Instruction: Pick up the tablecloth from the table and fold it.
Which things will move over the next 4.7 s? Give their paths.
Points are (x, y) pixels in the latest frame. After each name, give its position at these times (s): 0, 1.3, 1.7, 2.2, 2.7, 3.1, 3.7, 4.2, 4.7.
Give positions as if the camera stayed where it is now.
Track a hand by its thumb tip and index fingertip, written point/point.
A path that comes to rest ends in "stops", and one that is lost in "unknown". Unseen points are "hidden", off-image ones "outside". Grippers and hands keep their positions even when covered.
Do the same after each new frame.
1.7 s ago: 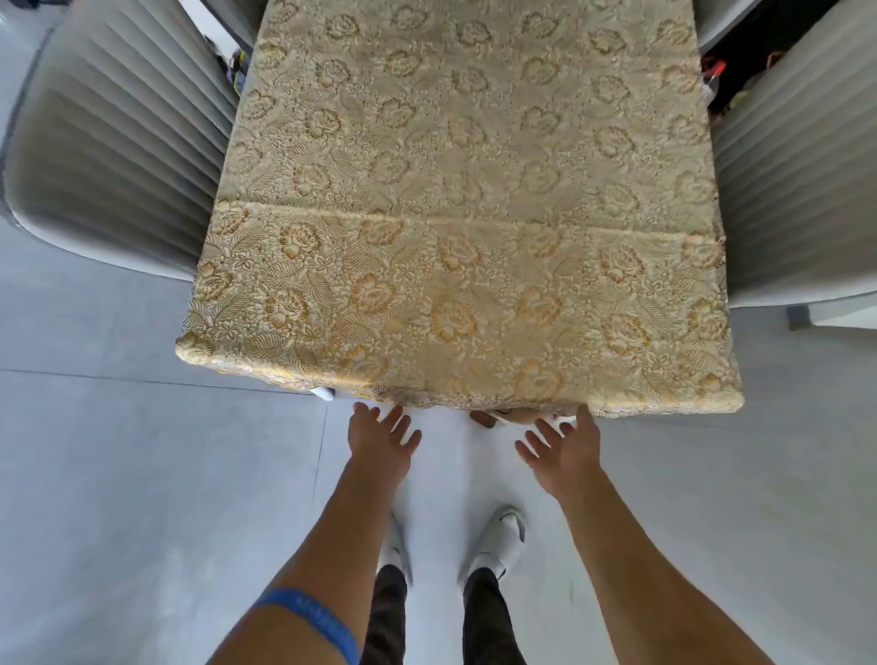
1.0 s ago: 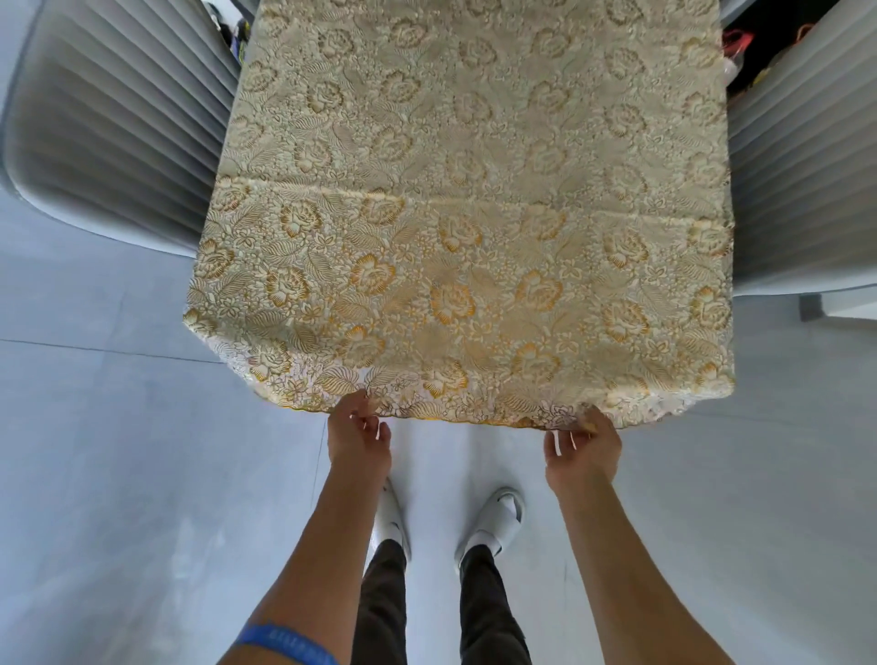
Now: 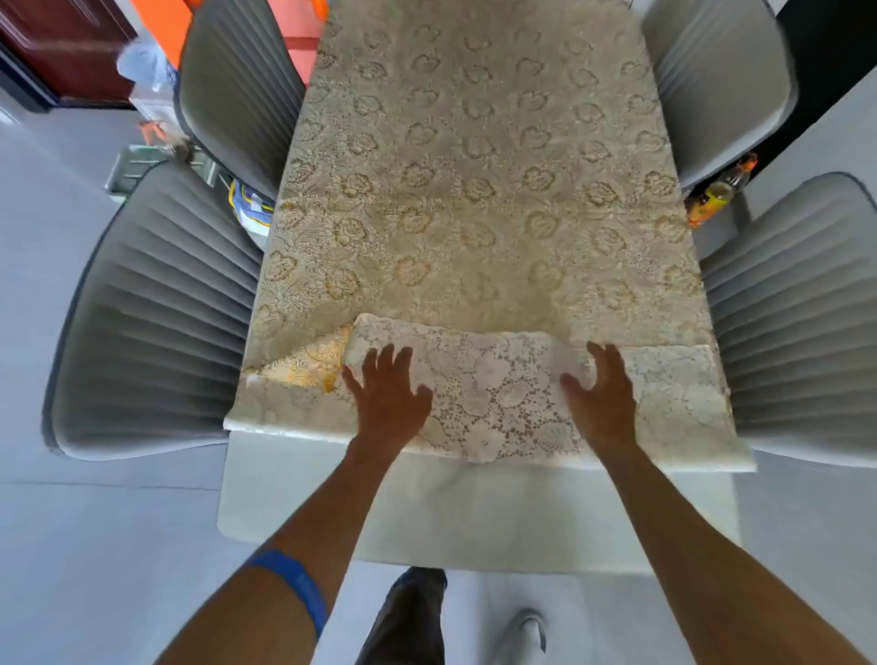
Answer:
gold lace tablecloth: (480, 226) (481, 277) (481, 276) (481, 262) (477, 218) (484, 219) (485, 274) (485, 274) (494, 273)
left hand: (426, 394)/(409, 353) (399, 426)/(403, 391) (359, 413)/(359, 402) (312, 414)/(326, 409) (386, 320)/(385, 286) (385, 467)/(401, 432) (409, 432)/(414, 421) (430, 330)/(430, 293) (397, 324)/(407, 306)
right hand: (566, 387)/(586, 355) (577, 476)/(564, 419) (567, 468)/(557, 421) (587, 420)/(573, 420) (558, 315)/(552, 278) (620, 450)/(608, 431) (608, 493)/(599, 470) (581, 346)/(572, 302) (606, 339)/(601, 332)

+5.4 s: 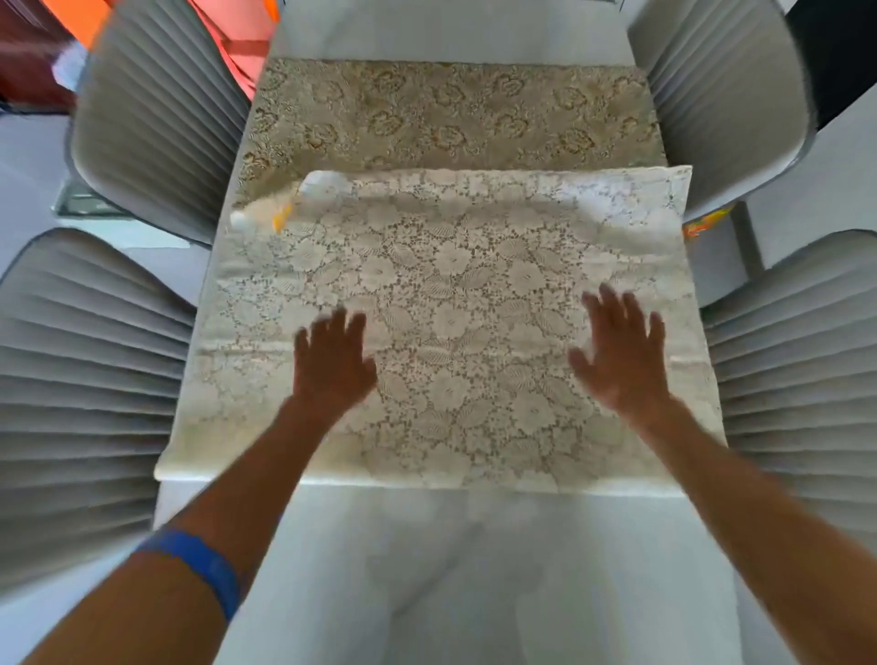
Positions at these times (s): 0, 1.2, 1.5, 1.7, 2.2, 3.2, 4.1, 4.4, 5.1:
gold lace tablecloth: (449, 281) (453, 371) (455, 372) (455, 372) (455, 372) (454, 339) (455, 295) (457, 291) (452, 312)
left hand: (374, 364)/(357, 325) outside/(346, 657) (348, 597)/(358, 553) (370, 457)/(378, 434) (371, 289)/(382, 258) (337, 198)/(348, 196) (347, 150)/(351, 148) (345, 141)/(348, 142) (351, 185)/(340, 162)
right hand: (568, 362)/(584, 308) outside (600, 597)/(592, 568) (554, 449)/(551, 430) (542, 305)/(530, 265) (565, 210)/(559, 205) (536, 162)/(537, 158) (538, 150)/(541, 146) (448, 209)/(461, 192)

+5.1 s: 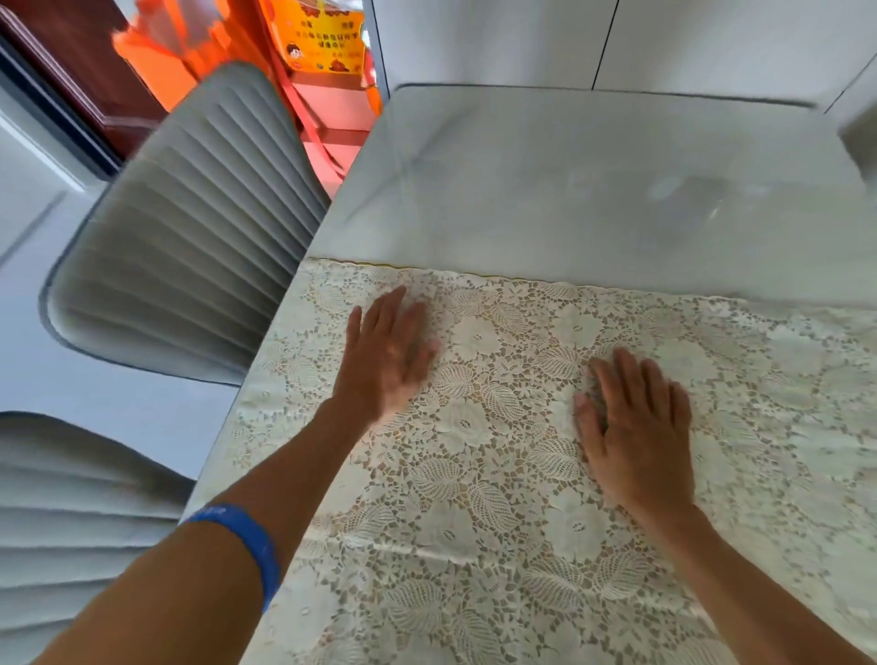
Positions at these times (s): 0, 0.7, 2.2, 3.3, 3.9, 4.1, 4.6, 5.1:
gold lace tablecloth: (521, 473) (521, 473) (521, 473) (521, 473) (558, 511) (561, 585) outside outside
left hand: (435, 344)/(425, 305) (641, 464)/(595, 397) outside outside outside outside outside outside/(345, 638)
right hand: (584, 399)/(600, 366) (806, 424)/(824, 383) outside outside outside outside unknown

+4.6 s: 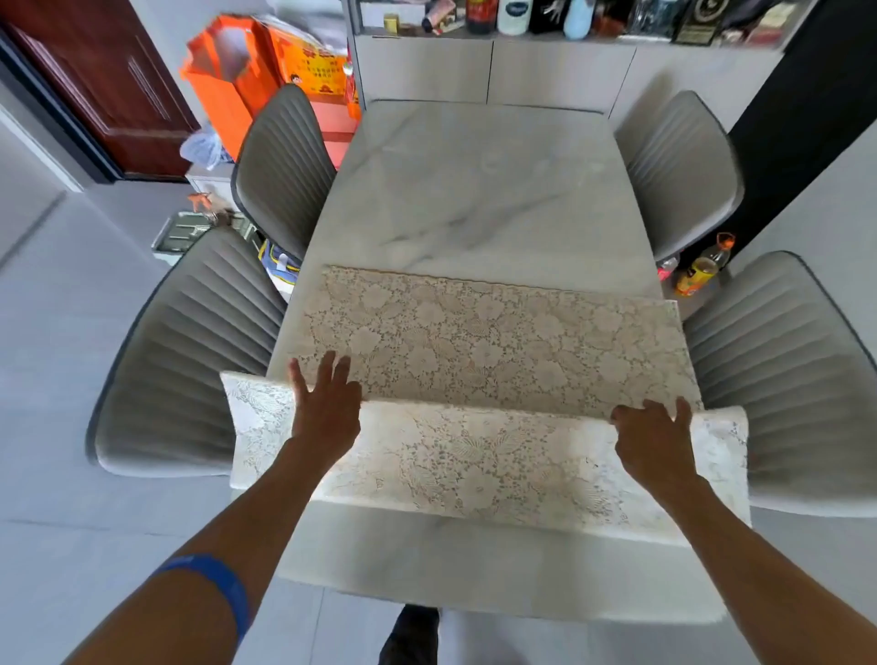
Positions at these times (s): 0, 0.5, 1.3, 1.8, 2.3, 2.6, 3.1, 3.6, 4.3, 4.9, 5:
gold lace tablecloth: (493, 404) (489, 396) (483, 390) (483, 379) (483, 359) (483, 359) (483, 359) (483, 359) (500, 366) (513, 352) (529, 363)
left hand: (347, 404)/(348, 394) (385, 305)/(385, 296) (397, 272)/(396, 272) (394, 266)/(395, 260) (354, 368)/(340, 348) (346, 375)/(334, 351) (493, 396)/(473, 367) (543, 418)/(511, 379) (298, 366)/(274, 382) (349, 349)/(352, 349) (365, 370)/(368, 371)
right hand: (630, 435)/(615, 424) (617, 346)/(615, 334) (588, 295)/(592, 294) (583, 286)/(592, 282) (445, 330)/(453, 306) (415, 364)/(419, 339) (542, 441)/(543, 410) (605, 446)/(609, 433) (396, 413)/(394, 388) (405, 339)/(369, 292) (406, 328)/(362, 310)

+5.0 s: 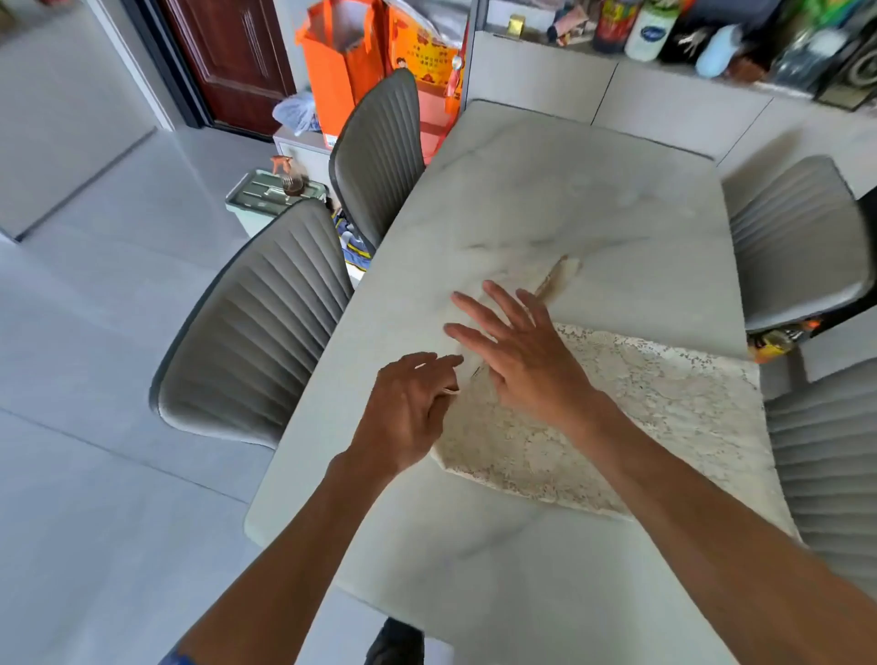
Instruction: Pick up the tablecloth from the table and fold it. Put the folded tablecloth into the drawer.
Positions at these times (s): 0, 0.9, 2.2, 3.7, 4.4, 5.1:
gold lace tablecloth: (603, 418) outside outside (662, 307) (544, 520) (503, 490)
right hand: (496, 357)/(455, 328) outside unknown

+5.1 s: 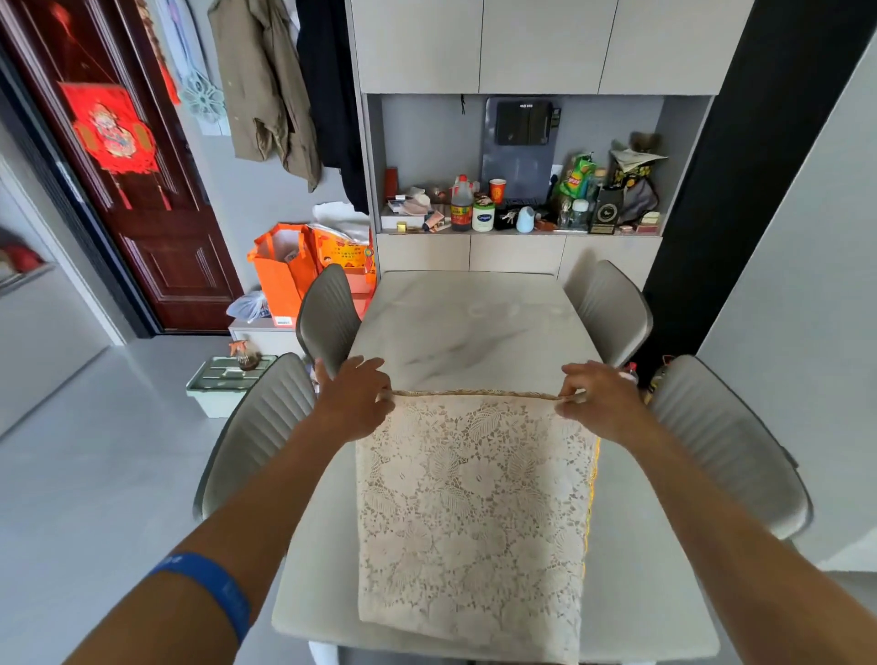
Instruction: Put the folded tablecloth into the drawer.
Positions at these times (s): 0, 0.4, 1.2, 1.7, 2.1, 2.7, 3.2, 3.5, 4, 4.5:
gold lace tablecloth: (474, 514) (463, 374) (453, 408) (457, 503) (458, 513) (462, 514) (462, 509) stops
left hand: (390, 397)/(388, 397) (403, 206)/(401, 204) (381, 460)/(384, 464) (356, 572)/(362, 576) (364, 519)/(384, 504) (366, 602)/(364, 592) (347, 608)/(345, 601) (366, 527)/(363, 517) (389, 429)/(383, 424) (387, 371)/(386, 364)
right hand: (553, 411)/(559, 409) (543, 207)/(538, 208) (548, 475)/(544, 473) (536, 599)/(536, 599) (532, 522)/(519, 518) (515, 523)/(509, 512) (487, 606)/(489, 574) (455, 535)/(454, 508) (427, 464)/(429, 426) (422, 459)/(428, 420)

